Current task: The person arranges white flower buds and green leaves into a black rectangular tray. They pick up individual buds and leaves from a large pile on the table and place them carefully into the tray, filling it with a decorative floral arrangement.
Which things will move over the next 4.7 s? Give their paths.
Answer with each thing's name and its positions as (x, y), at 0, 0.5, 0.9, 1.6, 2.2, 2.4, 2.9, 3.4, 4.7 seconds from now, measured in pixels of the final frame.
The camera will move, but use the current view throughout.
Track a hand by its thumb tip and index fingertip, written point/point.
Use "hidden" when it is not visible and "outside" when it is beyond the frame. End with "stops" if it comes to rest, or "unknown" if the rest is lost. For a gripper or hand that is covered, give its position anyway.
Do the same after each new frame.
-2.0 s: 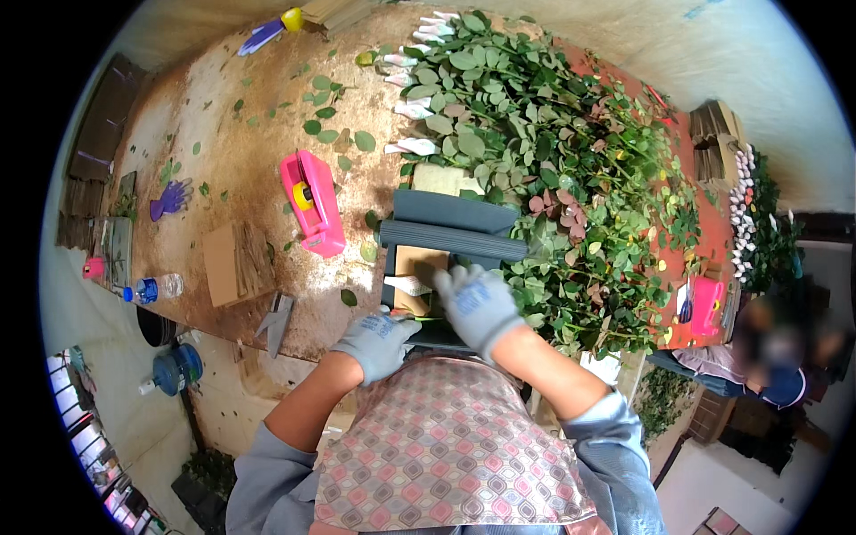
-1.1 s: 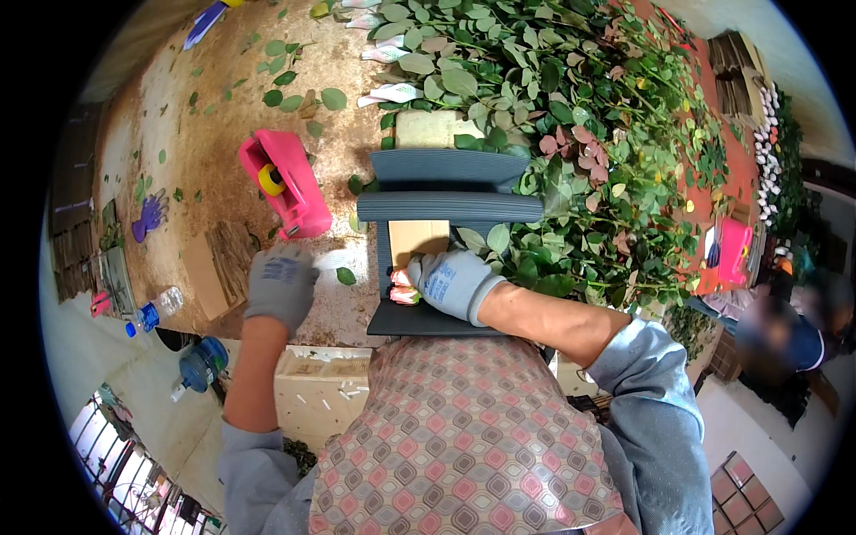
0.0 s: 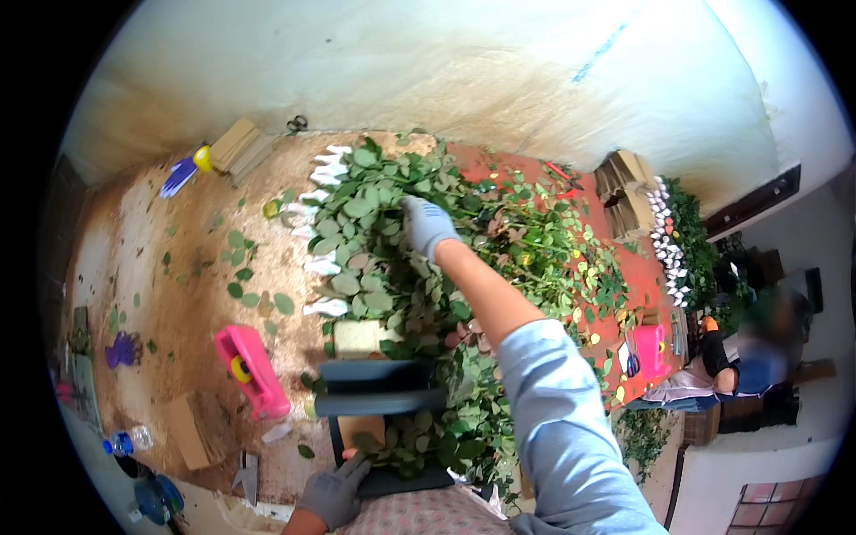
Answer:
pink rose with leafy stem: (428, 214) (442, 196) (414, 200) (483, 96) (455, 419) (451, 416) (441, 420) (442, 430) (438, 424)
white bud sleeve: hidden hidden hidden (387, 35) (346, 425) (347, 423) (349, 436) (350, 436) (298, 416)
left hand: (362, 497)/(367, 466) (360, 502)/(369, 465) (365, 494)/(369, 460) (363, 482)/(369, 456) (370, 481)/(373, 455) (365, 482)/(371, 457) (374, 489)/(370, 461) (331, 444)/(331, 435) (381, 497)/(374, 461)
right hand: (411, 216)/(405, 207) (430, 197)/(429, 194) (400, 209)/(397, 198) (501, 142)/(504, 120) (467, 430)/(463, 419) (460, 420)/(459, 414) (379, 433)/(369, 423) (373, 432)/(368, 424) (385, 437)/(370, 425)

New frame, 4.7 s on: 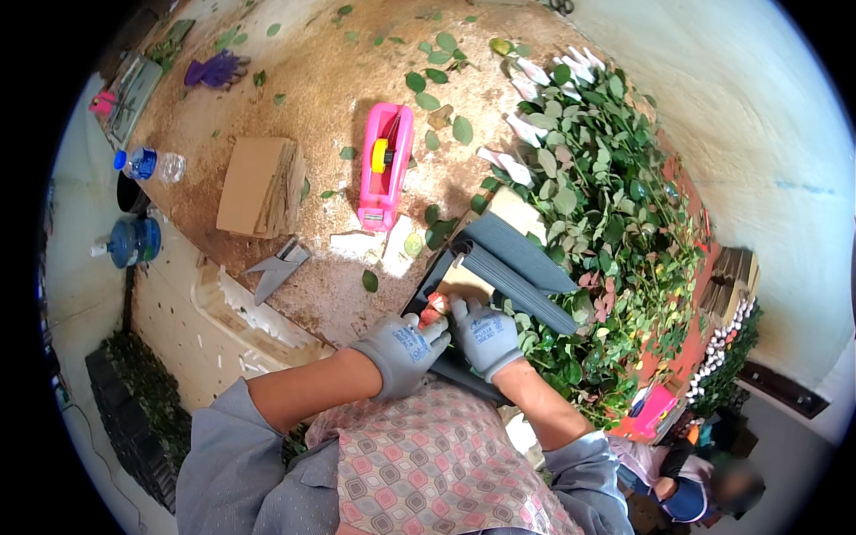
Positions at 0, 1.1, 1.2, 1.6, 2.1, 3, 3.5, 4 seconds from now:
pink rose with leafy stem: hidden (657, 166) (656, 176) (665, 180) (716, 206) (715, 222) (546, 347) (534, 346)
white bud sleeve: hidden hidden hidden hidden outside (565, 67) (436, 278) (461, 291)
left hand: (422, 376)/(442, 335) (398, 361)/(432, 318) (394, 361)/(430, 320) (381, 352)/(415, 321) (402, 354)/(423, 317) (413, 347)/(427, 314) (421, 354)/(434, 315) (417, 356)/(436, 318)
right hand: (463, 318)/(457, 297) (615, 169)/(616, 156) (639, 171)/(642, 164) (655, 176)/(655, 171) (725, 277)/(747, 248) (754, 299)/(774, 279) (605, 380)/(607, 366) (557, 370)/(563, 353)

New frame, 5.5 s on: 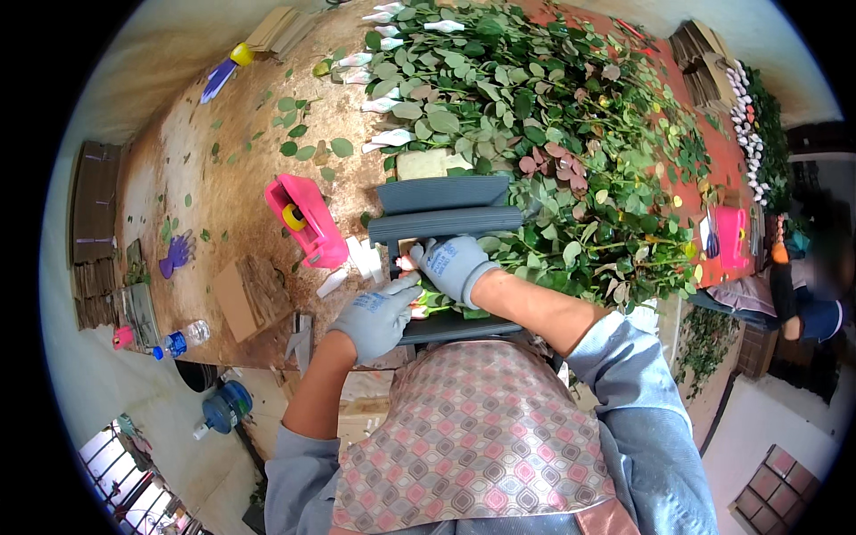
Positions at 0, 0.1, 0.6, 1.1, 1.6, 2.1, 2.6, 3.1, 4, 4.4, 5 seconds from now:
pink rose with leafy stem: (535, 48) (535, 48) (535, 48) (549, 40) (568, 38) (528, 249) (519, 249) (517, 244) (505, 243) (513, 244) (504, 248)
white bud sleeve: (358, 258) (358, 258) (358, 258) (358, 258) (358, 258) (358, 258) (358, 258) (358, 258) (358, 258) (358, 258) (347, 282)
white bud sleeve: (373, 263) (373, 263) (373, 263) (373, 263) (373, 263) (373, 263) (373, 263) (373, 263) (373, 263) (373, 263) (353, 290)
white bud sleeve: (444, 25) (444, 25) (444, 25) (448, 32) (445, 35) (410, 270) (406, 242) (398, 238) hidden hidden hidden
left hand: (405, 315)/(419, 292) (406, 315)/(417, 294) (400, 313)/(417, 289) (410, 317)/(418, 296) (409, 313)/(419, 286) (415, 308)/(428, 278) (409, 307)/(422, 274) (382, 260)/(383, 240) (323, 413)/(319, 408) (370, 276)/(351, 275) (345, 298)/(340, 283)
right hand: (428, 264)/(423, 253) (429, 265)/(423, 255) (422, 275)/(408, 252) (535, 43)/(536, 22) (567, 38)/(565, 31) (545, 256)/(534, 235) (501, 271)/(503, 256) (431, 252)/(430, 241) (439, 265)/(430, 245) (453, 285)/(463, 273) (508, 259)/(514, 243)

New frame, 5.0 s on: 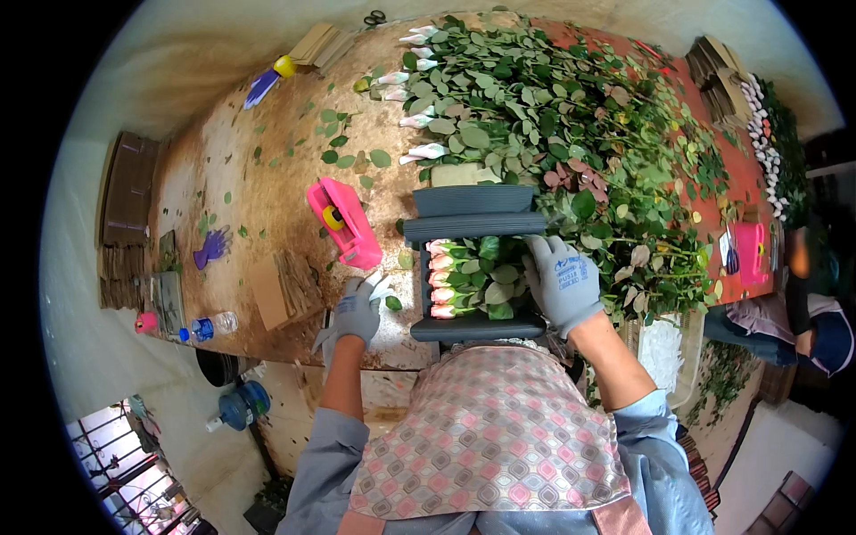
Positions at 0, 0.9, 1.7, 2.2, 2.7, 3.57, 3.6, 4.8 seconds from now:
black corrugated wrapping sheet: (475, 226) (475, 226) (475, 226) (475, 226) (489, 222) (485, 315) (484, 313) (472, 261)
left hand: (375, 301)/(372, 286) (349, 360)/(341, 349) (437, 299)/(452, 276) (441, 302)/(451, 280) (399, 286)/(405, 269) (410, 336)/(435, 313) (405, 340)/(429, 315) (286, 289)/(245, 277)
right hand: (531, 261)/(536, 246) (543, 220)/(550, 203) (460, 265)/(456, 253) (470, 261)/(466, 250) (516, 205)/(519, 191) (464, 293)/(473, 276) (460, 301)/(473, 279) (454, 309)/(465, 287)

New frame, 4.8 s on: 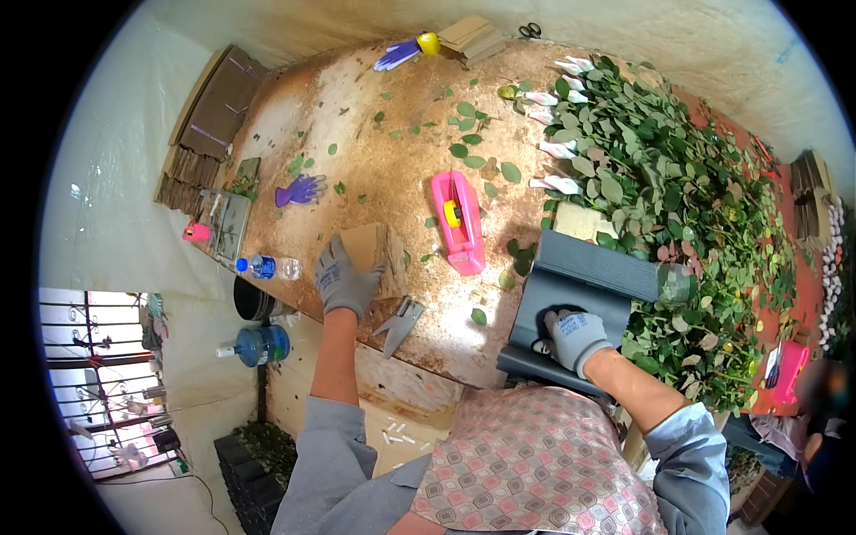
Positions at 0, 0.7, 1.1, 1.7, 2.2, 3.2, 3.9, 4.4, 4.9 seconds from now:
pink rose with leafy stem: hidden hidden hidden hidden hidden hidden (686, 174) (712, 107) (723, 146)
white bud sleeve: hidden hidden hidden hidden hidden hidden hidden (593, 49) (533, 82)
black corrugated wrapping sheet: (575, 305) (580, 308) (595, 312) (601, 300) stops
brown cardboard piece: (358, 249) (411, 264) (547, 310) (558, 309) (551, 302) (561, 306) stops
left hand: (377, 262)/(336, 233) (426, 273)/(394, 235) (542, 311)/(538, 308) (544, 371)/(544, 353) (533, 361)/(536, 353) (536, 356)/(535, 350) (531, 377)/(531, 360) (535, 376)/(530, 362) (535, 361)/(534, 355)
right hand: (538, 342)/(553, 325) (539, 340)/(553, 322) (552, 345)/(564, 334) (562, 314)/(571, 318) (554, 310)/(553, 284) (560, 292)/(554, 262) (700, 201)/(705, 195) (754, 112)/(755, 99) (823, 198)/(818, 185)

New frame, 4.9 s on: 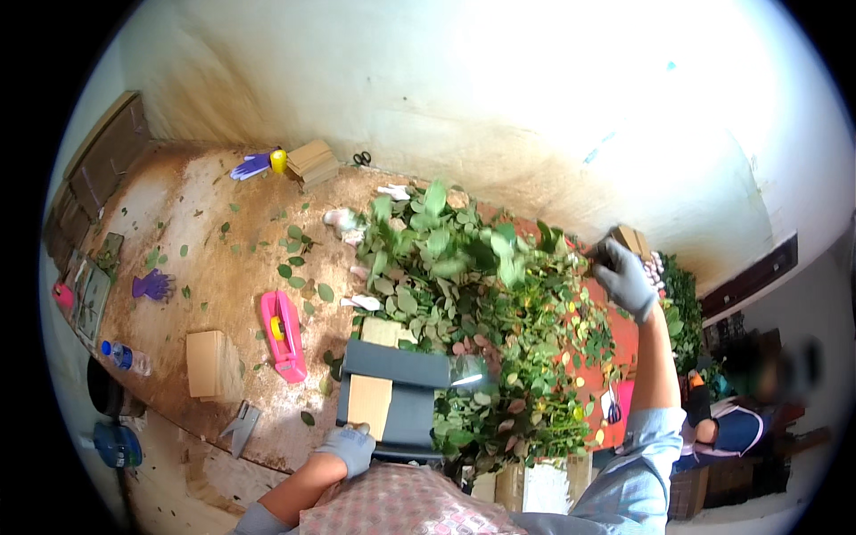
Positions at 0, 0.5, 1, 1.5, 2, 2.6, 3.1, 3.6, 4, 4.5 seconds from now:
pink rose with leafy stem: (495, 254) (465, 419) (443, 410) (439, 436) (442, 439) (440, 435) (439, 438) (450, 429) (442, 438) (442, 438)
pink rose with leafy stem: hidden hidden hidden hidden hidden hidden hidden hidden (453, 259) (461, 234)
white bud sleeve: (341, 219) (357, 394) (355, 392) (352, 433) (259, 443) hidden hidden hidden hidden hidden
left hand: (362, 452)/(361, 448) (364, 451)/(366, 443) (360, 455)/(362, 442) (342, 435)/(337, 427) (252, 443)/(246, 437) (341, 425)/(346, 410) (337, 429)/(337, 411) (365, 458)/(373, 444) stops
right hand: (596, 266)/(591, 258) (548, 433)/(548, 420) (377, 407)/(377, 391) (377, 433)/(367, 422) (379, 435)/(367, 430) (378, 433)/(367, 428) (375, 438)/(366, 432) (380, 432)/(371, 423) (444, 262)/(447, 255) (477, 240)/(479, 227)

